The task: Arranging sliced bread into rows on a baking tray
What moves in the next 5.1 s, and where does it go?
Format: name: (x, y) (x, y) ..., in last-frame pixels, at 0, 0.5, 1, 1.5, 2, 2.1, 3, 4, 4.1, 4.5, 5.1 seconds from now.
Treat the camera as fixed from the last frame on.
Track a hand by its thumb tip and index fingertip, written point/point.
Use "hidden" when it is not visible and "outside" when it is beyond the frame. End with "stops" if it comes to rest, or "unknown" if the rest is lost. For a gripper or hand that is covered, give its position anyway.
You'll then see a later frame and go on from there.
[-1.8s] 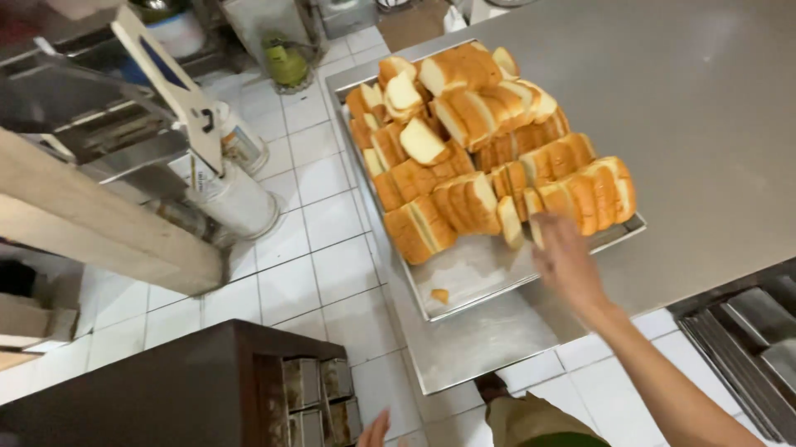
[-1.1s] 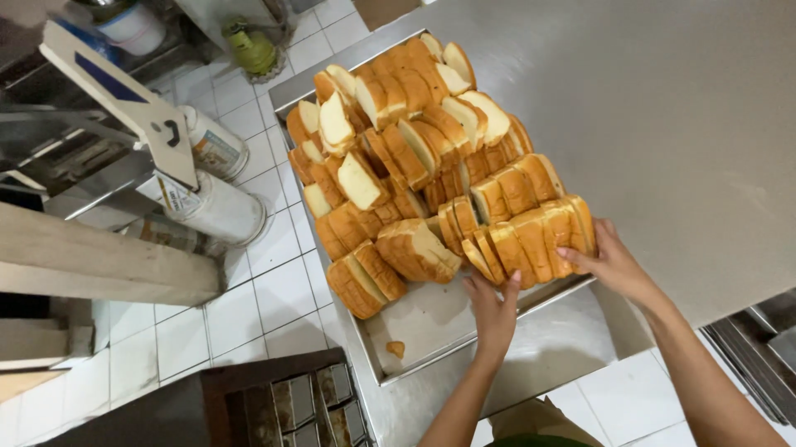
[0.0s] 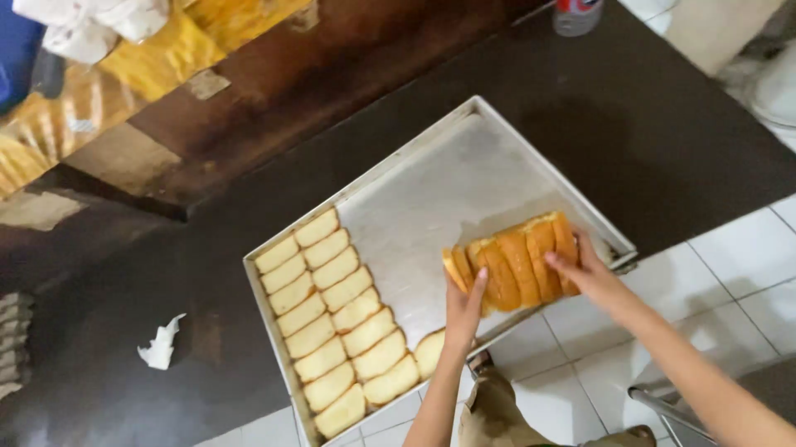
bunch of sliced bread: (512, 264) (471, 193) (485, 191) stops
bread slice: hidden (393, 218) (435, 297) (429, 318) stops
bread slice: hidden (421, 219) (421, 219) (421, 219) (411, 246) (407, 271) (420, 297) stops
bread slice: hidden (399, 201) (399, 201) (399, 201) (399, 201) (399, 201) (399, 201) (397, 266) (402, 268) (396, 277) (404, 274)
left hand: (486, 266)/(460, 251) (385, 210)/(394, 217) (372, 295)/(360, 285) (447, 336)/(440, 309) (479, 348)/(464, 311) (477, 349)/(463, 313) (455, 319)/(441, 293) (465, 330)/(445, 288) (465, 330)/(445, 288) (464, 330)/(445, 288) (444, 299)/(423, 267)
right hand: (547, 251)/(568, 222) (476, 179)/(502, 151) (448, 282)/(442, 269) (451, 292)/(450, 288) (411, 240)/(405, 221) (394, 269)/(386, 260) (431, 267)/(418, 258) (408, 263)/(400, 254) (412, 273)/(403, 246) (408, 278)/(397, 270) (417, 240)/(402, 215)

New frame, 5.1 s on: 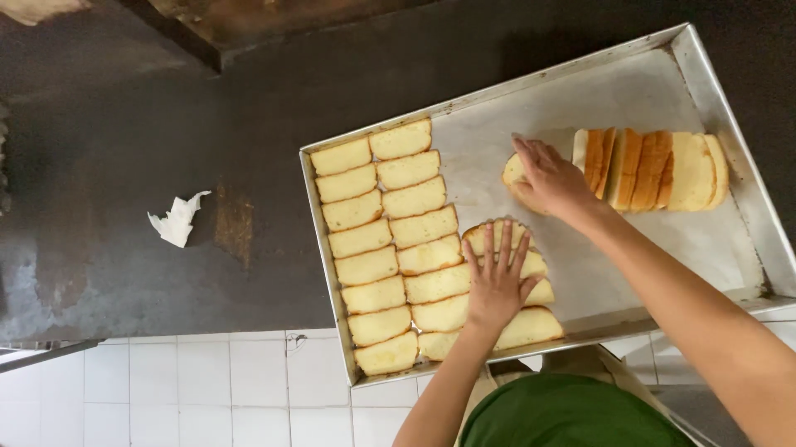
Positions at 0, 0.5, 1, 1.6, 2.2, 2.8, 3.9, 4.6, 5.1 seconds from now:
bread slice: (527, 181) (492, 194) (501, 201) stops
bread slice: hidden hidden (582, 162) (582, 163) (487, 169) (487, 177) stops
bread slice: hidden hidden hidden hidden (565, 151) (558, 169) (478, 147) stops
bread slice: hidden hidden hidden hidden (592, 147) (592, 147) (580, 163) (519, 92) (485, 97)
left hand: (542, 277)/(527, 234) (544, 282)/(527, 236) (499, 215)/(494, 179) (533, 234)/(515, 193) (535, 245)/(517, 203) (535, 210)/(530, 175) (517, 177)/(504, 140) (518, 187)/(504, 145) (519, 188)/(504, 146)
right hand: (518, 195)/(511, 159) (511, 191)/(515, 167) (516, 208)/(513, 193) (565, 160)/(577, 133) (494, 186)/(473, 160) (556, 168)/(552, 135) (585, 171)/(578, 137) (534, 122)/(556, 90) (514, 114)/(522, 95)

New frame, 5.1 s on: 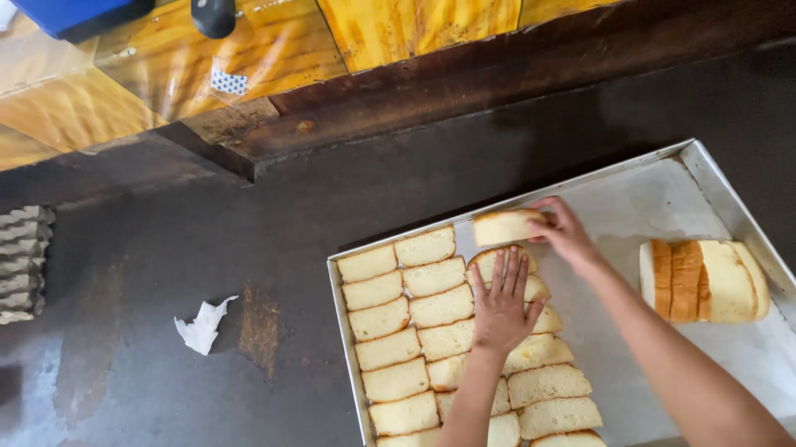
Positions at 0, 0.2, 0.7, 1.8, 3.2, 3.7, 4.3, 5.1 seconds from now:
bread slice: (509, 227) (492, 234) (506, 234) hidden hidden hidden hidden hidden
left hand: (547, 301)/(526, 258) (544, 300)/(527, 258) (495, 266)/(481, 234) unknown
right hand: (531, 220)/(537, 202) (507, 228)/(507, 209) (497, 256)/(491, 237) outside outside outside outside outside

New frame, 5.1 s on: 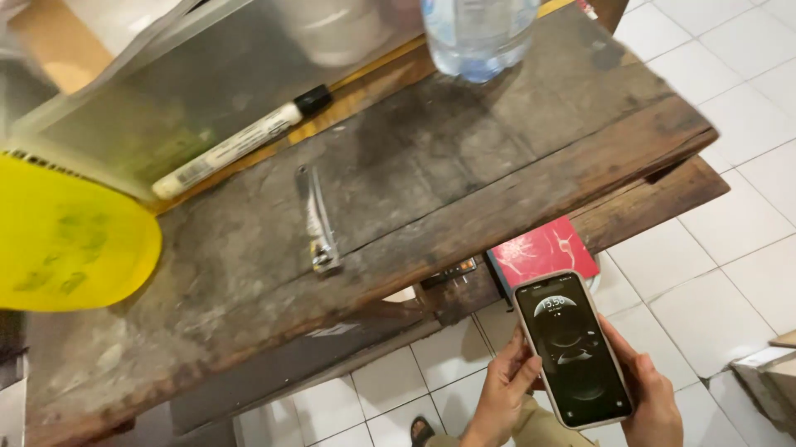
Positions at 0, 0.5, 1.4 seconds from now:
smartphone in a pale case: (572, 350) outside outside
left hand: (538, 357)/(531, 318) outside/(384, 427) outside
right hand: (642, 352)/(597, 321) outside/(452, 415) outside

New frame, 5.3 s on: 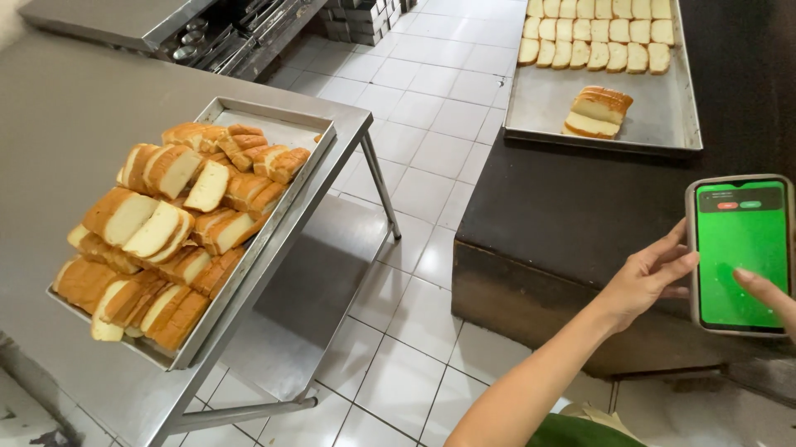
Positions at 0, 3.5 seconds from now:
smartphone in a pale case: (743, 255) (745, 282)
left hand: (692, 260)/(695, 218) (694, 278)/(702, 237)
right hand: (732, 271)/(724, 243) (764, 298)/(699, 282)

